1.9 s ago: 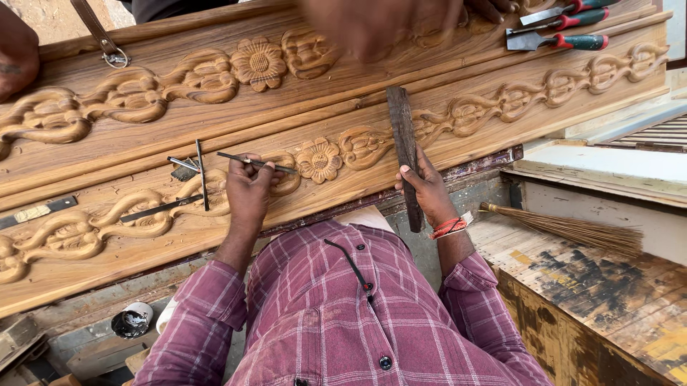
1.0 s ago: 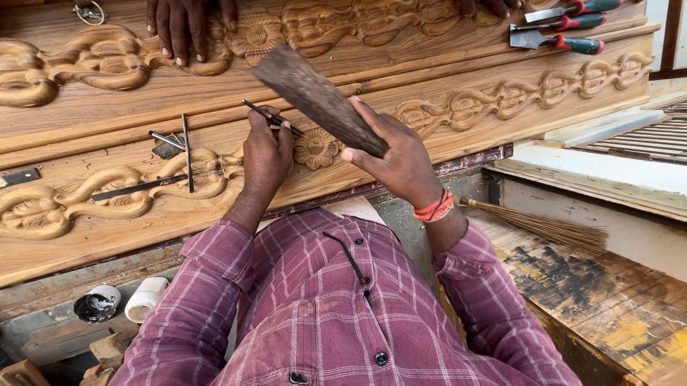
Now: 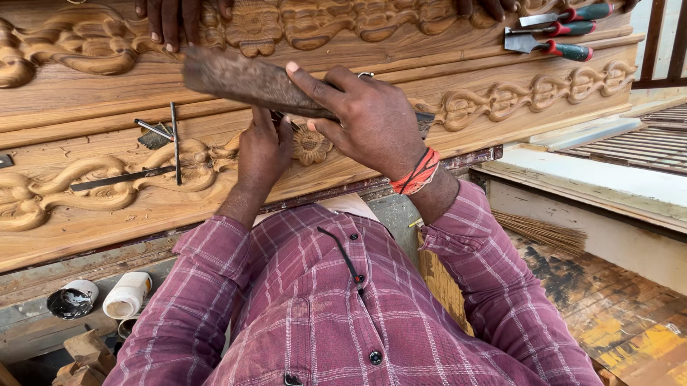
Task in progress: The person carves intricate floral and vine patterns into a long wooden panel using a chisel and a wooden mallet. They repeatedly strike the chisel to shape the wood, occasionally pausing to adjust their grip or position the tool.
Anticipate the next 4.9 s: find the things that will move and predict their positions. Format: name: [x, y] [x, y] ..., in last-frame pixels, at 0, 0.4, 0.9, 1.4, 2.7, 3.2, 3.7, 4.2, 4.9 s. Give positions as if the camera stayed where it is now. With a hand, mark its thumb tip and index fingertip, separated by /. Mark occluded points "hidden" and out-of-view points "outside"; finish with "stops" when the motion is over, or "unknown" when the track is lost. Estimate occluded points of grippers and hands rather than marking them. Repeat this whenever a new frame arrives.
dark wooden mallet stick: [301, 94] [303, 93] [299, 88] [308, 91] [326, 111] [330, 114] [369, 105] [407, 140] [399, 119]
thin metal carving chisel: [276, 116] [279, 118] [279, 115] [280, 115] hidden hidden hidden [238, 133] [254, 141]
left hand: [285, 122]/[267, 98] [285, 122]/[266, 101] [286, 122]/[275, 108] [288, 123]/[275, 106] [291, 123]/[279, 107] [293, 123]/[281, 105] [298, 145]/[294, 139] [241, 135]/[239, 123] [253, 135]/[262, 141]
right hand: [311, 130]/[289, 68] [308, 128]/[285, 62] [311, 126]/[291, 59] [318, 126]/[299, 60] [329, 144]/[323, 77] [339, 150]/[341, 89] [371, 147]/[396, 91] [396, 153]/[406, 139] [360, 122]/[322, 130]

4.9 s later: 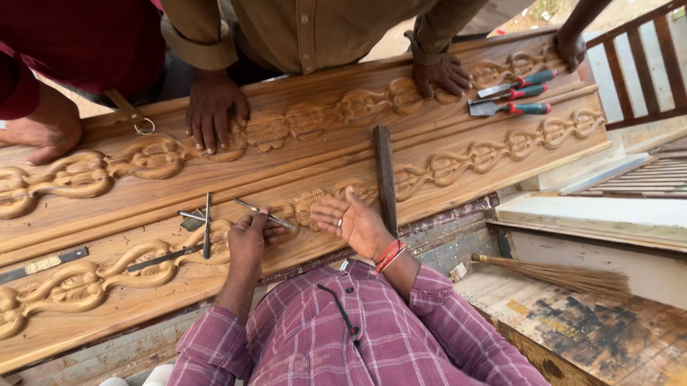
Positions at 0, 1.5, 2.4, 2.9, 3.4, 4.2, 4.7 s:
dark wooden mallet stick: [385, 180] [388, 184] [390, 180] [383, 184] [382, 193] [375, 163] [356, 156]
thin metal carving chisel: [265, 214] [273, 209] [292, 202] [299, 192] [313, 164] [314, 163] [318, 168]
left hand: [264, 210]/[272, 214] [280, 213]/[276, 206] [298, 213]/[297, 203] [304, 204]/[297, 197] [316, 176]/[312, 166] [314, 181]/[312, 173] [317, 181]/[311, 172]
right hand: [351, 188]/[322, 198] [380, 210]/[402, 187] [379, 200]/[402, 178] [372, 203]/[395, 181] [375, 209]/[393, 177] [372, 195]/[378, 157] [363, 186]/[370, 138]

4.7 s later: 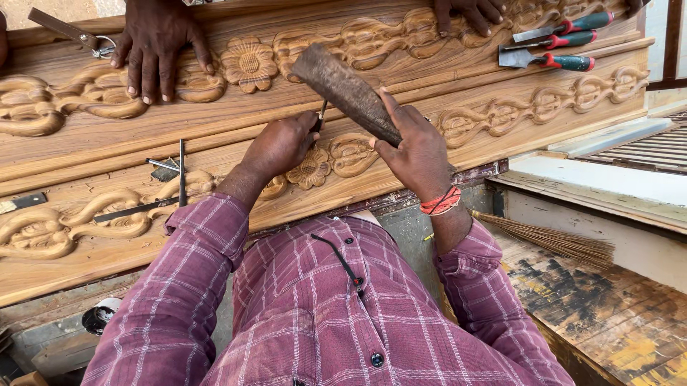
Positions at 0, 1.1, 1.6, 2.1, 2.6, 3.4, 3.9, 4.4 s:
dark wooden mallet stick: [365, 107] [366, 101] [363, 100] [374, 99] [373, 97] [371, 116] [372, 125] [370, 135]
right hand: [371, 143]/[384, 86] [370, 130]/[381, 73] [368, 132]/[381, 77] [372, 133]/[385, 77] [372, 138]/[388, 81] [378, 151]/[393, 97] [381, 161]/[395, 111] [381, 168]/[401, 126]

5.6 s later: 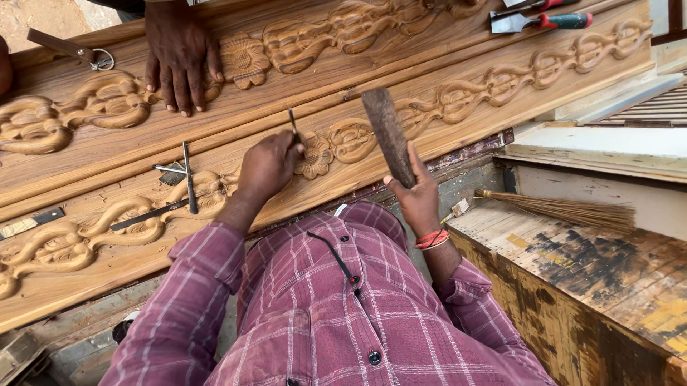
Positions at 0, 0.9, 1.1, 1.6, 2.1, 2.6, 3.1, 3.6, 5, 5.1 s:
dark wooden mallet stick: [394, 150] [378, 128] [369, 119] [354, 94] [354, 95] [354, 96] [354, 96] [355, 93] [366, 129] [365, 130]
thin metal carving chisel: [295, 133] [295, 112] [297, 112] [306, 115] [305, 116] [310, 119] [308, 117] [310, 116] [310, 128] [309, 128]
left hand: [298, 144]/[295, 139] [302, 128]/[295, 117] [303, 128]/[296, 118] [308, 131]/[299, 120] [310, 130]/[297, 122] [309, 133]/[300, 124] [310, 133]/[299, 123] [310, 133]/[301, 125] [305, 137]/[304, 126] [305, 140]/[304, 127]
right hand: [386, 179]/[411, 142] [371, 163]/[393, 120] [366, 159]/[387, 109] [359, 132]/[371, 72] [359, 127]/[367, 67] [357, 125]/[363, 64] [357, 127]/[364, 67] [362, 133]/[370, 76] [374, 159]/[382, 111] [376, 161]/[383, 113]

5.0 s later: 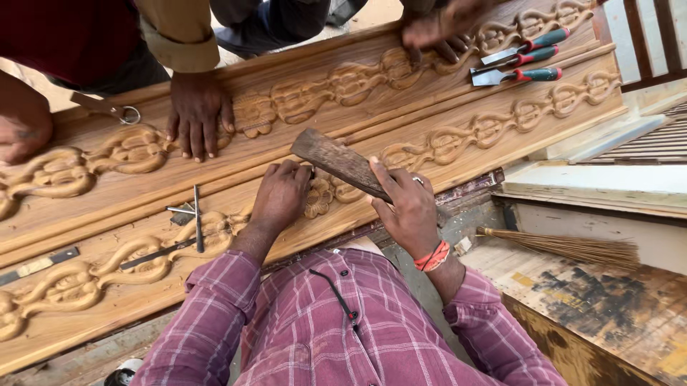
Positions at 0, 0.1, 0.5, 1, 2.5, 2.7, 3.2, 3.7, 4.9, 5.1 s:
dark wooden mallet stick: [363, 176] [361, 177] [388, 175] [391, 184] [384, 161] [381, 158] [374, 159] [371, 162] stops
thin metal carving chisel: [312, 174] [311, 174] [296, 170] [325, 153] [329, 159] [329, 158] [327, 160] [325, 164] stops
left hand: [308, 183]/[307, 172] [307, 185]/[306, 173] [301, 184]/[296, 178] [323, 169]/[316, 164] [321, 176]/[320, 170] stops
right hand: [371, 202]/[376, 160] [373, 203]/[377, 162] [386, 206]/[405, 167] [387, 215]/[408, 179] [378, 195]/[398, 154] [378, 191]/[398, 149] [379, 193]/[395, 150] stops

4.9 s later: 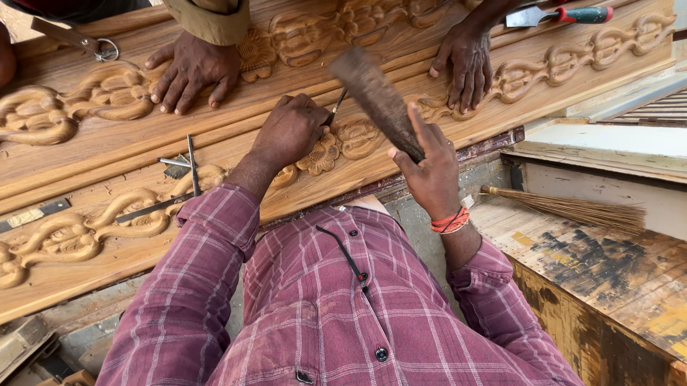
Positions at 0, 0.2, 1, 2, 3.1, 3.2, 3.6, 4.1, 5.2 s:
dark wooden mallet stick: [389, 114] [384, 115] [377, 120] [411, 124] [391, 116] [386, 117] [379, 132] [379, 138] [208, 216]
thin metal carving chisel: [333, 114] [332, 116] [326, 120] [285, 155] [268, 172] [267, 173] [271, 165] [271, 192] hidden
left hand: [329, 128]/[325, 119] [327, 128]/[325, 120] [322, 130]/[322, 120] [292, 168]/[286, 163] [275, 178]/[263, 177] [275, 176]/[263, 177] [278, 167]/[274, 179] [282, 176]/[275, 180] [273, 177]/[262, 176]
right hand: [390, 150]/[412, 101] [390, 151]/[410, 104] [389, 155]/[405, 111] [407, 158]/[436, 116] [396, 143]/[411, 116] [391, 145]/[405, 115] [377, 152]/[386, 115] [376, 160]/[376, 136] [243, 206]/[184, 202]

